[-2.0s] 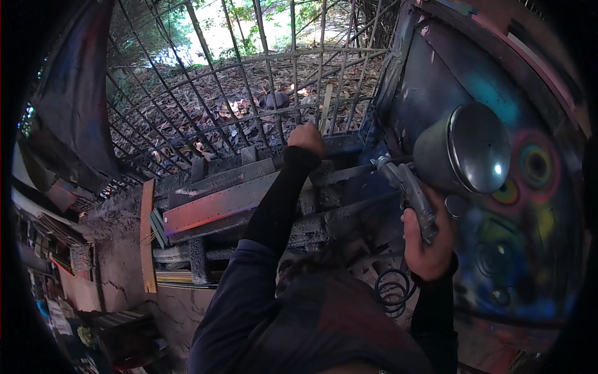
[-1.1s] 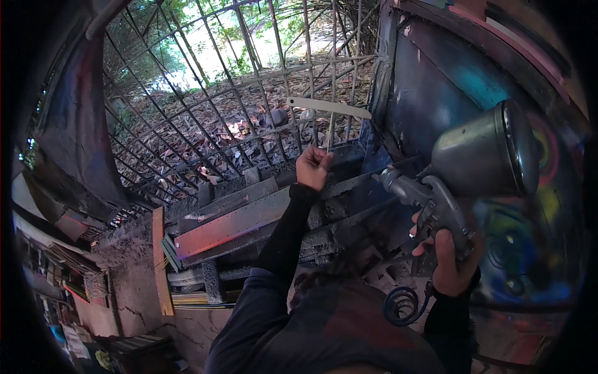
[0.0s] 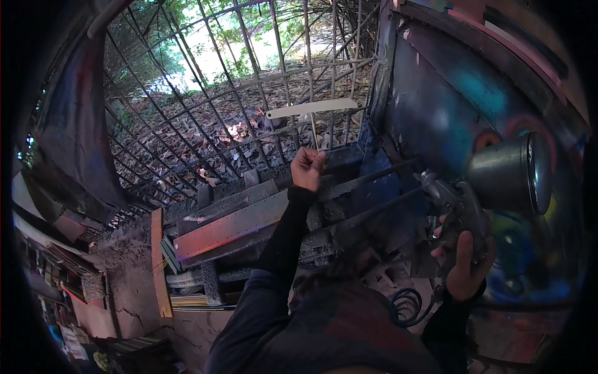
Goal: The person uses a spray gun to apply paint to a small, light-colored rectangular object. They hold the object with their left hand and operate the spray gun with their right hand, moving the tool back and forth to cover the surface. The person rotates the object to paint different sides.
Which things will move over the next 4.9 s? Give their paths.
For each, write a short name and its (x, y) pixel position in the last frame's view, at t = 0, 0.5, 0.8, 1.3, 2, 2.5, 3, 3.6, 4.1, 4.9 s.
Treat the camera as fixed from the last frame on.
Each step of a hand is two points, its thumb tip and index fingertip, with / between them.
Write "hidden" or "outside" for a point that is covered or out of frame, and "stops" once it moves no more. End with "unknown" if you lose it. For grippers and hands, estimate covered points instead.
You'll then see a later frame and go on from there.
metal spray gun with paint cup: (469, 196) (440, 205) (445, 205) (464, 193) (426, 207) (466, 190) (436, 214) (446, 189) (482, 164) (476, 155)
pale wooden slat on a thin stick: (311, 108) (302, 109) (295, 112) (292, 111) (308, 113) (300, 116) (304, 121) (308, 120) (320, 109) (320, 115)
left hand: (323, 153)/(317, 158) (317, 153)/(312, 158) (313, 153)/(310, 157) (312, 157)/(312, 160) (323, 158)/(321, 162) (314, 162)/(314, 165) (311, 169)/(312, 171) (314, 164)/(315, 166) (316, 149)/(317, 152) (323, 154)/(323, 157)
right hand: (468, 228)/(463, 208) (439, 251)/(439, 215) (449, 248)/(445, 213) (461, 228)/(461, 202) (421, 257)/(422, 219) (464, 224)/(459, 201) (434, 233)/(428, 231) (445, 220)/(442, 203) (497, 207)/(494, 184) (484, 196)/(477, 178)

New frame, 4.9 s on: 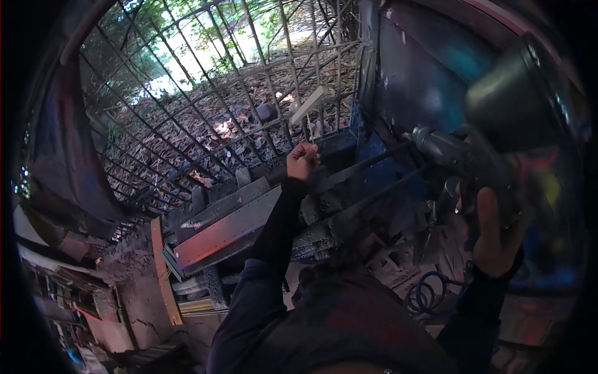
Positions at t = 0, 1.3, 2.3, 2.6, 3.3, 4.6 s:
metal spray gun with paint cup: (477, 145) (338, 237) (320, 254) (314, 259) (313, 261) (303, 254)
pale wooden slat on a thin stick: (306, 106) (168, 219) (170, 229) (174, 224) (166, 222) (161, 220)
left hand: (313, 147)/(314, 149) (200, 226)/(199, 225) (201, 231)/(200, 230) (207, 230)/(204, 227) (209, 250)/(193, 227) (171, 274)/(172, 274)
right hand: (486, 192)/(479, 171) (337, 260)/(339, 250) (313, 277)/(319, 270) (307, 283)/(312, 273) (307, 285)/(310, 276) (301, 279)/(306, 272)

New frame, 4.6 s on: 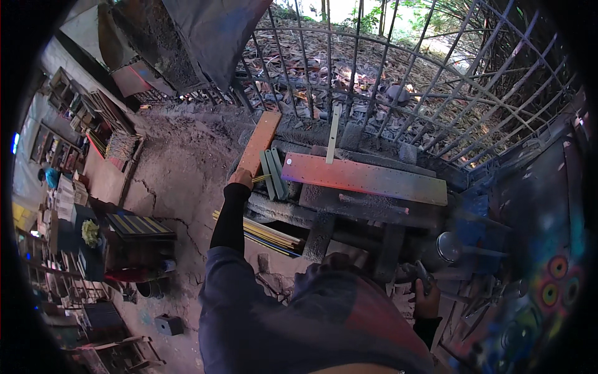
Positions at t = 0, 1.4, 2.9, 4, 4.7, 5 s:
metal spray gun with paint cup: (433, 262) (477, 252) (550, 298) (557, 290) (550, 292) (553, 298)
green wooden slat on a thin stick: (267, 176) (226, 199) (501, 180) (510, 179) (508, 179) (510, 185)
left hand: (249, 179)/(249, 179) (253, 209)/(251, 199) (480, 200)/(480, 198) (487, 193)/(488, 192) (486, 196)/(487, 193) (493, 193)/(495, 191)
right hand: (418, 281)/(420, 276) (468, 271)/(467, 266) (541, 313)/(545, 298) (548, 304)/(553, 289) (539, 308)/(544, 294) (547, 311)/(548, 298)

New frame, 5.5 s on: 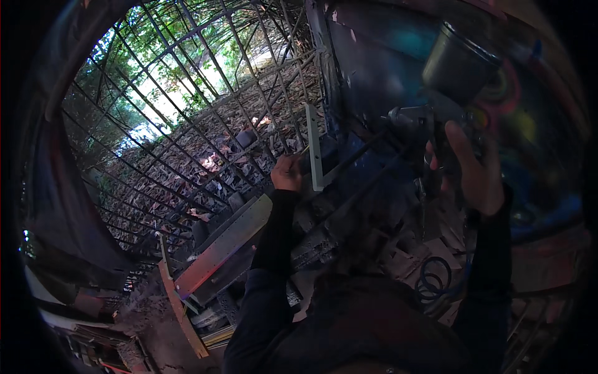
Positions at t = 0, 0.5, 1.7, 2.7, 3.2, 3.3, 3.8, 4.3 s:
metal spray gun with paint cup: (439, 108) (429, 105) (427, 124) (419, 111) (414, 117) (418, 115) (418, 135) (424, 111)
green wooden slat on a thin stick: (314, 147) (315, 146) (307, 136) (307, 148) (307, 147) (306, 145) (302, 141) (296, 143)
right hand: (449, 124)/(436, 130) (436, 125)/(427, 130) (433, 145)/(424, 140) (422, 129)/(415, 131) (417, 139)/(409, 134) (418, 142)/(410, 133) (423, 163)/(414, 155) (428, 133)/(419, 131)

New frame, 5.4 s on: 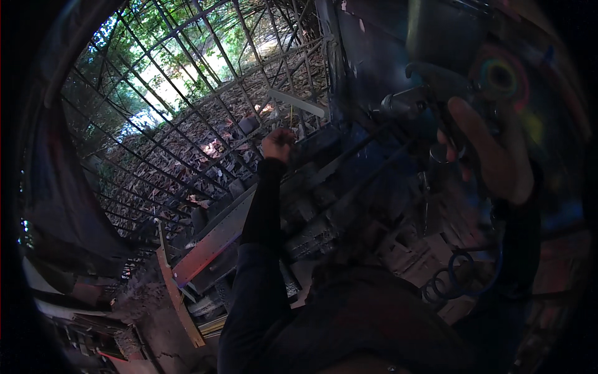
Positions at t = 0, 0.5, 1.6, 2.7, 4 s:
metal spray gun with paint cup: (437, 84) (449, 96) (424, 129) (401, 158) (459, 143)
green wooden slat on a thin stick: (296, 102) (303, 108) (313, 117) (313, 116) (311, 107)
left hand: (291, 136)/(291, 136) (305, 145)/(306, 145) (322, 146)/(323, 147) (321, 143)/(322, 144) (312, 146)/(311, 145)
right hand: (453, 103)/(448, 109) (457, 117)/(446, 115) (413, 167)/(414, 137) (389, 196)/(394, 163) (461, 166)/(454, 149)

